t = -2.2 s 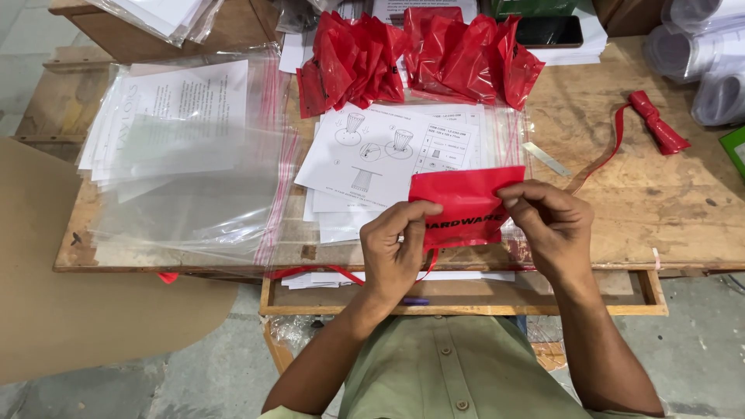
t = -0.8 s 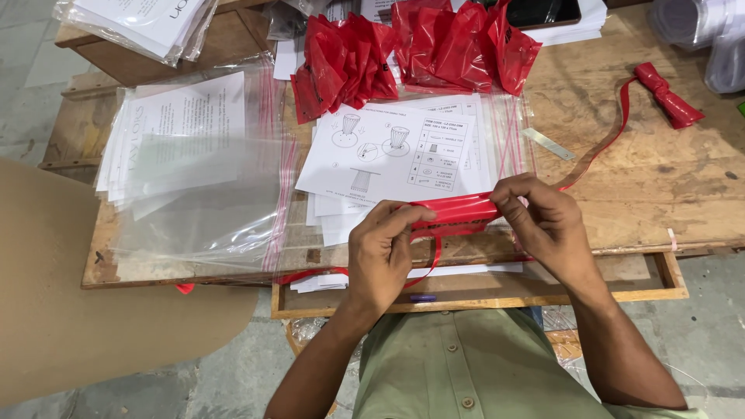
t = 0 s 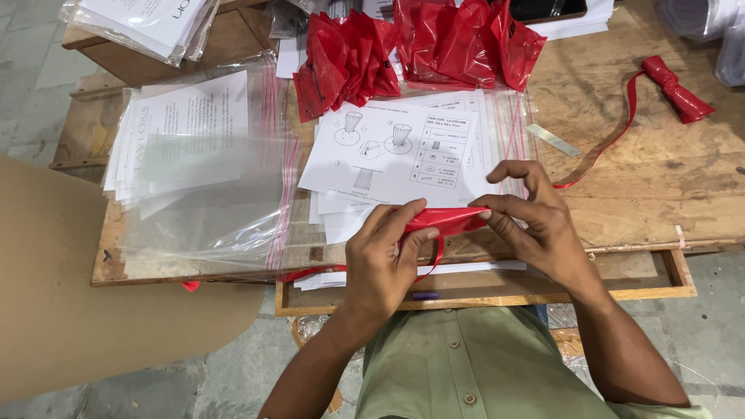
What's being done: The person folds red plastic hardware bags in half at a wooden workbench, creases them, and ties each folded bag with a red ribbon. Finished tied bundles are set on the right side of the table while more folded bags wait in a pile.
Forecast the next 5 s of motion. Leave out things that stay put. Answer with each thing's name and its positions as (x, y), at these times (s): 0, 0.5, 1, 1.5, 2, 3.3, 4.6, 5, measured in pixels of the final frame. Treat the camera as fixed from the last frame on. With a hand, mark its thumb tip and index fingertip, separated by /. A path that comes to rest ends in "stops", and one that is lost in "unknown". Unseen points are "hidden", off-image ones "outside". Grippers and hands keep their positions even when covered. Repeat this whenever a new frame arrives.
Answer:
red plastic hardware bag: (448, 221) (451, 224) (443, 228) (449, 222) (449, 223) (447, 212) (468, 242) (468, 251)
left hand: (424, 232)/(423, 203) (424, 219)/(414, 218) (421, 217)/(420, 213) (420, 226)/(429, 211) (433, 225)/(422, 211) (435, 209)/(426, 209) (463, 247)/(448, 253) (471, 267)/(464, 238)
right hand: (486, 218)/(476, 200) (483, 220)/(473, 192) (482, 212)/(478, 204) (474, 224)/(465, 206) (473, 213)/(473, 202) (454, 219)/(457, 200) (484, 243)/(485, 236) (484, 258)/(497, 250)

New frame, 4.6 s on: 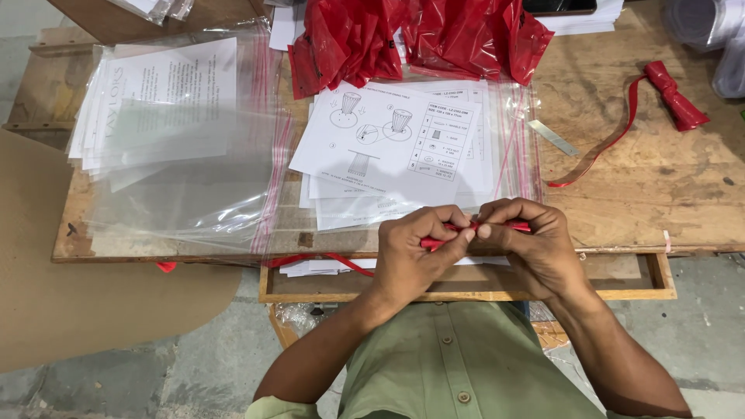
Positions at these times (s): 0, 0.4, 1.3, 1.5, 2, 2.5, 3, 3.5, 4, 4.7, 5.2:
red plastic hardware bag: (473, 230) (473, 239) (475, 239) (474, 239) (471, 239) (466, 241) (356, 238) (429, 259) (405, 242) (395, 258) (389, 251)
long red ribbon: (335, 257) (335, 257) (335, 257) (335, 257) (335, 257) (335, 257) (379, 268) (341, 256) (302, 245) (308, 234) (311, 231)
left hand: (469, 235)/(453, 240) (477, 256)/(472, 227) (467, 244)/(468, 232) (473, 252)/(470, 226) (464, 250)/(464, 239) (454, 247)/(460, 231) (346, 243)/(347, 232) (428, 266)/(425, 221) (395, 246)/(400, 234) (392, 263)/(395, 249) (389, 253)/(395, 243)
right hand: (488, 231)/(490, 225) (488, 247)/(502, 240) (483, 247)/(484, 235) (488, 242)/(490, 232) (489, 250)/(483, 225) (480, 249)/(474, 228) (446, 247)/(420, 229) (476, 253)/(457, 231) (475, 240)/(458, 226) (403, 247)/(388, 234) (399, 275)/(386, 249)

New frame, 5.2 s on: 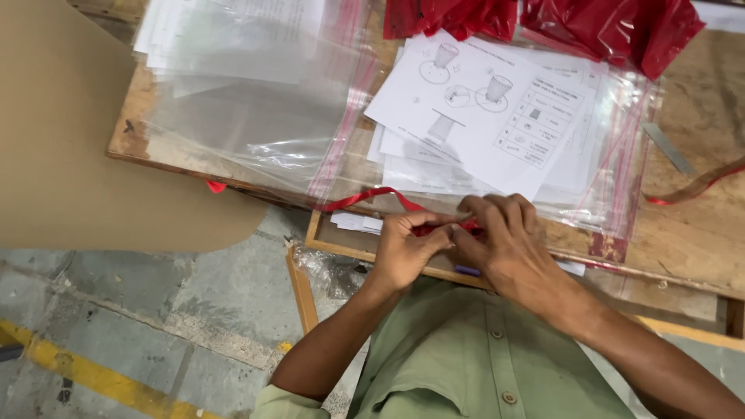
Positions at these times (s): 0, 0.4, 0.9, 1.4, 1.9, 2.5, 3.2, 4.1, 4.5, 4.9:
red plastic hardware bag: (454, 229) (459, 222) (472, 209) (474, 247) (470, 213) (470, 158) (479, 162) (474, 179) (468, 182) (447, 174)
long red ribbon: (392, 192) (382, 205) (384, 219) (386, 225) (411, 207) (397, 178) (399, 185) (390, 226) (377, 221) (363, 222)
left hand: (450, 231)/(457, 221) (453, 232)/(464, 221) (479, 215)/(478, 214) (466, 237)/(465, 229) (454, 231)/(464, 210) (461, 173)/(469, 159) (481, 176)/(478, 167) (469, 186)/(471, 181) (460, 181)/(463, 188) (445, 173)/(454, 176)
right hand: (464, 258)/(458, 227) (489, 230)/(480, 224) (491, 223)/(487, 218) (469, 257)/(458, 230) (485, 241)/(467, 210) (484, 172)/(492, 156) (489, 164)/(496, 153) (498, 171)/(491, 170) (493, 165)/(485, 172) (468, 198)/(458, 183)

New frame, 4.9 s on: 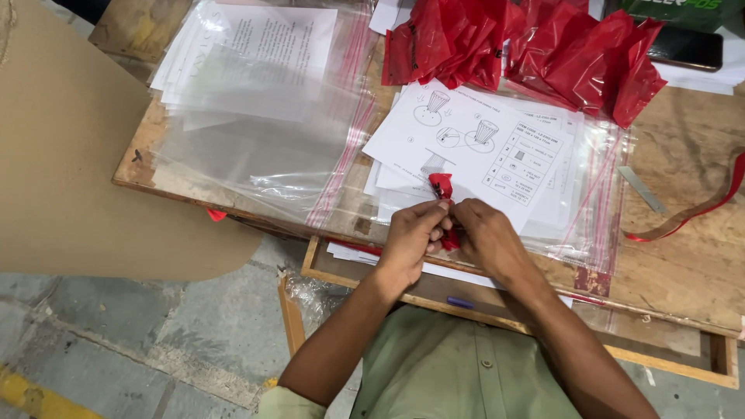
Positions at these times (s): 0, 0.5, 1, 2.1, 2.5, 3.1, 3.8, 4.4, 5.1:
red plastic hardware bag: (446, 207) (453, 223) (451, 224) (456, 229) (459, 226) (460, 211) (475, 233) (483, 242) (456, 216)
long red ribbon: (368, 249) (347, 263) (361, 264) (343, 250) (341, 251) (361, 256) (358, 261) (363, 257) (358, 250)
left hand: (444, 206)/(451, 209) (453, 218)/(448, 209) (448, 221)/(448, 204) (450, 215)/(454, 215) (450, 214)/(454, 217) (451, 216)/(456, 218) (457, 229)/(468, 227) (463, 233)/(469, 233) (447, 205)/(455, 216)
right hand: (465, 230)/(456, 216) (454, 200)/(449, 194) (447, 195)/(443, 193) (460, 213)/(462, 213) (459, 221)/(458, 207) (472, 210)/(471, 208) (483, 216)/(480, 219) (495, 220)/(496, 229) (483, 221)/(475, 218)

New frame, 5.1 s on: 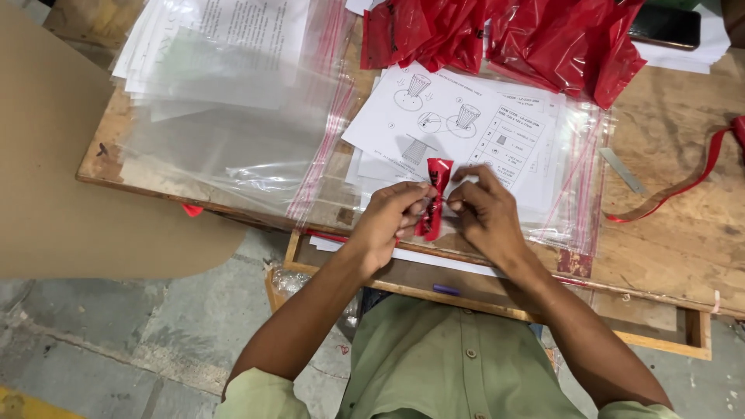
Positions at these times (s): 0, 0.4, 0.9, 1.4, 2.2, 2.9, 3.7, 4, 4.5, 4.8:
red plastic hardware bag: (434, 199) (441, 210) (451, 216) (447, 221) (440, 229) (443, 216) (447, 221) (441, 226) (446, 228) (450, 224)
long red ribbon: (335, 237) (335, 244) (338, 248) (328, 248) (329, 251) (340, 239) (329, 242) (334, 244) (334, 243) (342, 236)
left hand: (425, 189)/(434, 200) (437, 204)/(443, 195) (443, 207)/(442, 199) (440, 211)/(437, 205) (433, 215)/(431, 216) (435, 214)/(435, 208) (419, 208)/(425, 209) (423, 209)/(426, 208) (426, 211)/(428, 209) (442, 214)/(442, 209)
right hand: (462, 204)/(453, 202) (447, 205)/(447, 207) (464, 202)/(453, 173) (453, 212)/(444, 181) (443, 228)/(435, 205) (444, 218)/(443, 209) (458, 229)/(463, 227) (459, 235)/(449, 231) (456, 235)/(453, 232) (457, 229)/(448, 199)

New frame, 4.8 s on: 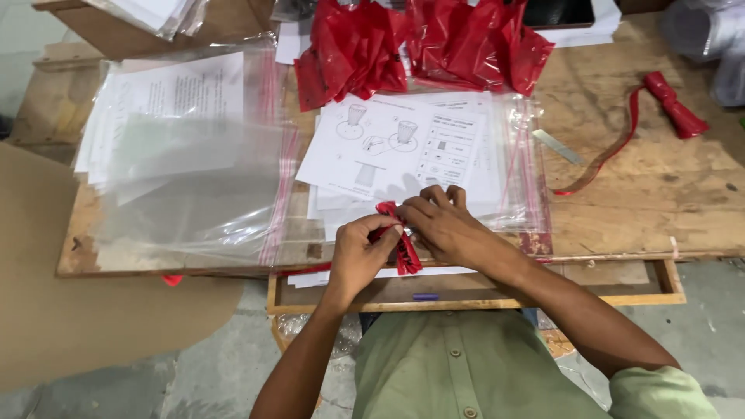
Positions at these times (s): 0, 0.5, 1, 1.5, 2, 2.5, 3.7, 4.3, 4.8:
red plastic hardware bag: (398, 236) (452, 232) (478, 121) (478, 103) (476, 111) (465, 94) stops
long red ribbon: (311, 269) (325, 257) (410, 187) (409, 193) (435, 200) (415, 181) (434, 188) (423, 193) (437, 205)
flat metal blade: (558, 147) (558, 147) hidden hidden hidden (558, 137) (622, 116) (423, 232) (403, 246)
left hand: (398, 228)/(399, 223) (427, 222)/(430, 213) (376, 225)/(377, 214) (350, 260)/(354, 248) (389, 268)/(389, 254) (368, 251)/(366, 246) (386, 243)/(390, 242) (397, 248)/(395, 236) (389, 252)/(391, 189)
right hand: (416, 239)/(400, 214) (418, 255)/(407, 231) (485, 126)/(487, 112) (498, 124)/(499, 109) (493, 118)/(491, 105) (573, 159)/(584, 148) (649, 137)/(640, 142) (453, 241)/(446, 231) (434, 251)/(423, 249)

